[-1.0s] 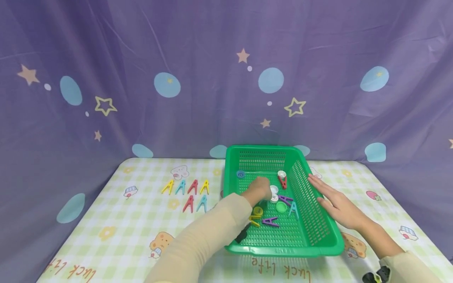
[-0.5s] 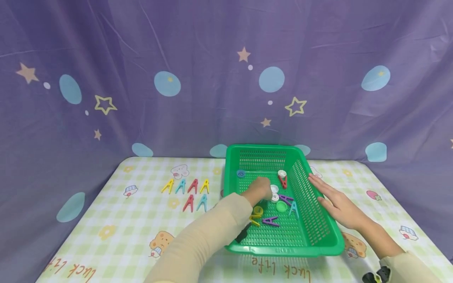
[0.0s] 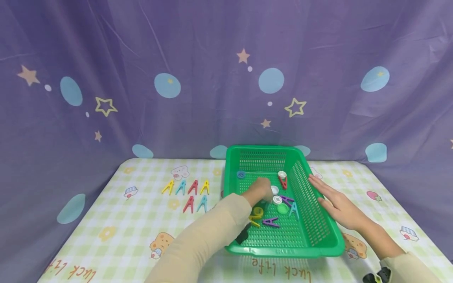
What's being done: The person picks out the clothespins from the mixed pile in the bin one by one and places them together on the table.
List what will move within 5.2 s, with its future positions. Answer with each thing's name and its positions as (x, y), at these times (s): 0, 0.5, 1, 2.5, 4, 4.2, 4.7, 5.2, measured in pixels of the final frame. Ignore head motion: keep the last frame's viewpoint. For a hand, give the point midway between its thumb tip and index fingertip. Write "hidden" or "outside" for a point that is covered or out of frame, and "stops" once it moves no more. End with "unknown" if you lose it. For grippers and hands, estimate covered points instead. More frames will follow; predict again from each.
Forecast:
light blue clothespin: hidden (272, 208) (278, 204) (240, 190) (183, 201) (179, 204) stops
left hand: (263, 198) (267, 201) (272, 198) (235, 189) (176, 200) (173, 200) (171, 201) (171, 197)

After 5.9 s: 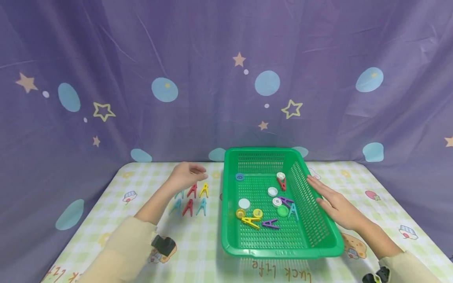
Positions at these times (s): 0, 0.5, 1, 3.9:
yellow clothespin: (251, 222) (251, 222) (251, 222) (260, 194)
left hand: (201, 174) (241, 176) (261, 197) (258, 191)

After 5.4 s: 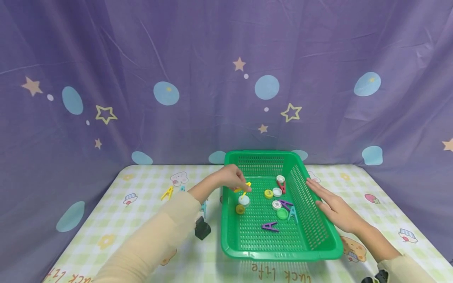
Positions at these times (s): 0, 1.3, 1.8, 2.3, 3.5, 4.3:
yellow clothespin: (244, 188) (199, 195) (175, 197) (162, 203) (161, 208) (161, 208)
left hand: (243, 190) (196, 191) (172, 193) (157, 199) (157, 194) (191, 167)

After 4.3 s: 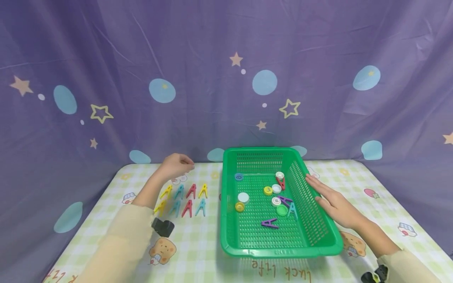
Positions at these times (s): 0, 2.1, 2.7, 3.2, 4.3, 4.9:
purple clothespin: (286, 202) hidden (288, 196) (283, 195) (280, 190) (259, 189)

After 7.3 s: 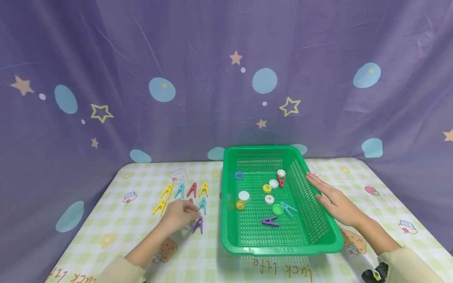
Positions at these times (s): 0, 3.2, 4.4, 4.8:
light blue clothespin: (288, 208) hidden (290, 205) (277, 200)
left hand: (193, 213) (286, 205) (288, 200) (276, 196)

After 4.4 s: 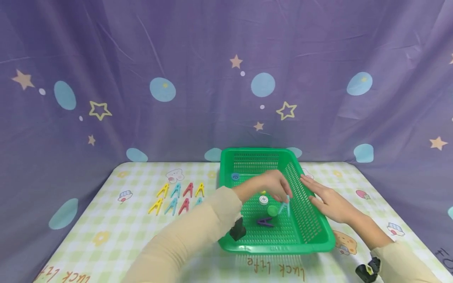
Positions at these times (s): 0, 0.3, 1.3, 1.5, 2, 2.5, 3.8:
light blue clothespin: (285, 205) (272, 200) (223, 202) (210, 202) (188, 213) (180, 223) (181, 225)
left hand: (283, 201) (272, 196) (222, 194) (209, 194) (189, 204) (180, 212) (198, 178)

